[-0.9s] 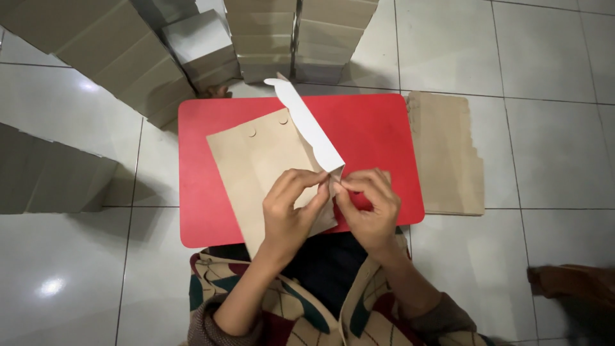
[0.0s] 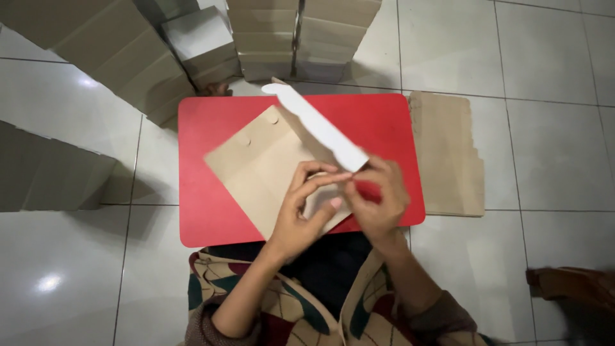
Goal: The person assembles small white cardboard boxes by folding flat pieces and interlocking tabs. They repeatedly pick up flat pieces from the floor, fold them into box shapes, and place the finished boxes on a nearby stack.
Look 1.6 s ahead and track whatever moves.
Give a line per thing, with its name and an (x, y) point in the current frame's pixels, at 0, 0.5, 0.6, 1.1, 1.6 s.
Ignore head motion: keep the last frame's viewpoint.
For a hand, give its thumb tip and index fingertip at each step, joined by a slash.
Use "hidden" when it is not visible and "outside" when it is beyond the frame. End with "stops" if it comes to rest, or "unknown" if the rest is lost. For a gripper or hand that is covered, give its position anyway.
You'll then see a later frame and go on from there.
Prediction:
brown and white cardboard box blank: (283, 163) (302, 184) (295, 180) (316, 156) (314, 154)
left hand: (337, 198)/(343, 172) (261, 181)/(240, 144) (256, 183)/(244, 152) (312, 221)/(301, 185) (311, 203)/(322, 182)
right hand: (346, 171)/(356, 175) (348, 109)/(362, 95) (331, 115)/(334, 109) (306, 195)/(306, 194) (326, 197)/(335, 197)

